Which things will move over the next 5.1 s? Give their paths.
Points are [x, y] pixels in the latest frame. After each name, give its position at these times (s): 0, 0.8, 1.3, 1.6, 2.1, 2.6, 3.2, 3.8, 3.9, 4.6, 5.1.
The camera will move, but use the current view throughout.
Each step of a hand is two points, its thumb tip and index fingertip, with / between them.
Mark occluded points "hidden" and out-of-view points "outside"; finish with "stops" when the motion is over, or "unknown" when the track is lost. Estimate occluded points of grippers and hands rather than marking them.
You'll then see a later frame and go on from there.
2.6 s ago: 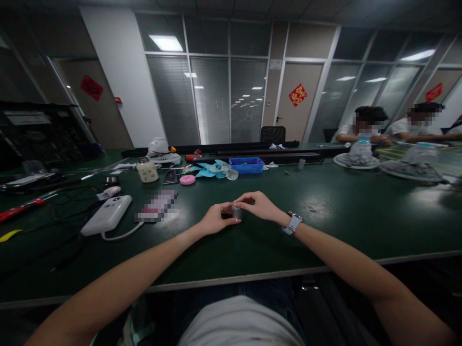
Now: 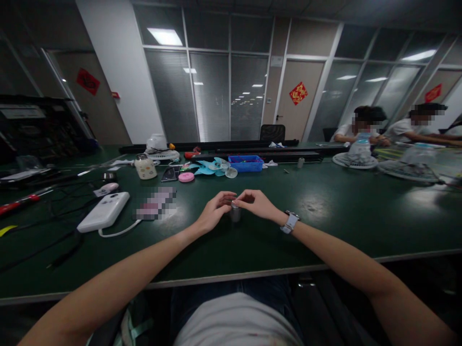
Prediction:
left hand: [232, 208]/[236, 196] [237, 204]/[238, 196] [233, 205]/[238, 197] [237, 205]/[238, 199] [239, 204]/[236, 203] [238, 202]/[239, 201] [219, 218]/[224, 214] [232, 203]/[225, 197] [235, 200]/[226, 196] [239, 204]/[232, 199] [240, 204]/[231, 195]
right hand: [235, 204]/[236, 204] [235, 202]/[232, 201] [235, 203]/[233, 203] [238, 211]/[237, 201] [231, 218]/[235, 201] [231, 218]/[235, 202] [238, 217]/[239, 201] [235, 218]/[239, 201] [233, 219]/[237, 201] stops

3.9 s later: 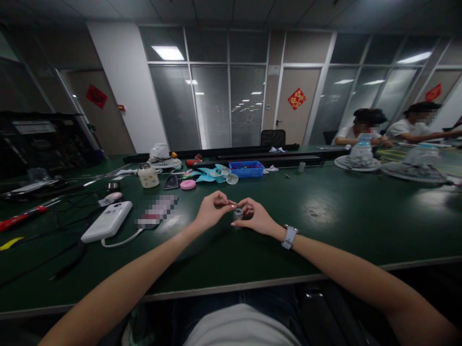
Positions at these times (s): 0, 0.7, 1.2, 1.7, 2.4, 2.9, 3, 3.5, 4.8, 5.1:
left hand: [236, 207]/[226, 204] [240, 212]/[233, 207] [241, 212]/[231, 202] [240, 213]/[234, 200] [220, 229]/[226, 214] [233, 213]/[226, 204] [239, 212]/[228, 202] [242, 212]/[235, 204] [239, 212]/[236, 201] [230, 203]/[222, 191]

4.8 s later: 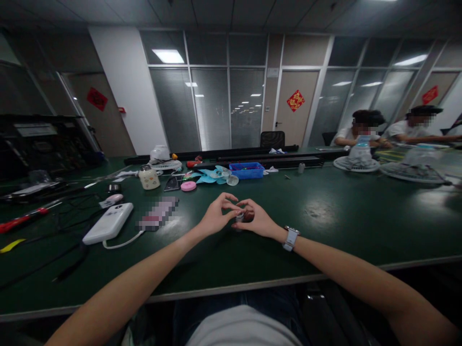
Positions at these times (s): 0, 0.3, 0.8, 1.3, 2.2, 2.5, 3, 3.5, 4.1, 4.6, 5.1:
left hand: [240, 212]/[236, 202] [231, 204]/[223, 192] [217, 234]/[226, 216] [232, 212]/[227, 199] [242, 213]/[234, 196] [241, 214]/[239, 201] [242, 213]/[235, 201] [242, 210]/[233, 201] [227, 215]/[222, 203] [218, 230]/[223, 218] [232, 212]/[233, 210]

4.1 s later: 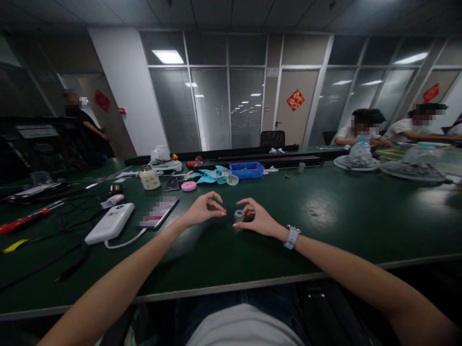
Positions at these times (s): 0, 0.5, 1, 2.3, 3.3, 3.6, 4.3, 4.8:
left hand: [227, 214]/[222, 203] [219, 230]/[223, 218] [232, 212]/[233, 210] [243, 212]/[243, 211] [241, 210]/[243, 211] [236, 203]/[238, 204] [219, 227]/[225, 221] [225, 226]/[228, 215]

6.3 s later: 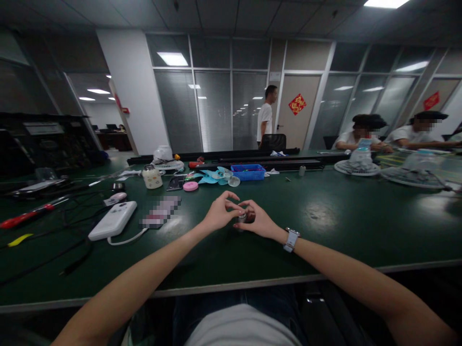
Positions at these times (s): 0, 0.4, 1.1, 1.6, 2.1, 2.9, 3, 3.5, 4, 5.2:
left hand: [244, 212]/[238, 200] [244, 211]/[234, 202] [244, 211]/[237, 203] [234, 206]/[223, 198] [221, 231]/[225, 212] [244, 211]/[235, 202] [243, 210]/[234, 202] [243, 212]/[237, 202] [242, 211]/[241, 204] [246, 229]/[242, 211]
right hand: [236, 228]/[239, 207] [236, 228]/[239, 207] [237, 229]/[239, 208] [236, 228]/[239, 207] [237, 228]/[239, 208] [237, 228]/[238, 210] [237, 228]/[238, 211] [237, 218]/[238, 205] [240, 213]/[239, 201] [260, 225]/[256, 214]

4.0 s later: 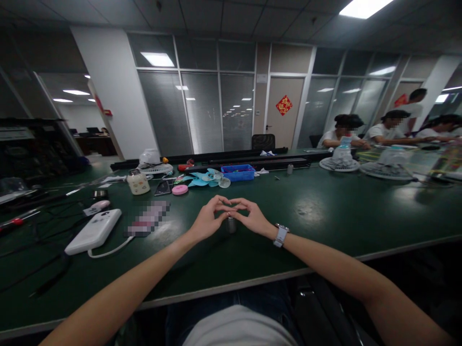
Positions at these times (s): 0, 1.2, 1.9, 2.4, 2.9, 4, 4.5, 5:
left hand: [231, 213]/[230, 205] [236, 230]/[232, 213] [236, 231]/[234, 216] [236, 231]/[235, 217] [237, 231]/[236, 217] [236, 232]/[235, 219] stops
right hand: [230, 214]/[228, 203] [250, 225]/[246, 214] [241, 215]/[237, 213] [228, 215]/[225, 213] [228, 216]/[225, 214] [248, 230]/[244, 225] [245, 215]/[242, 212] [229, 213]/[227, 212]

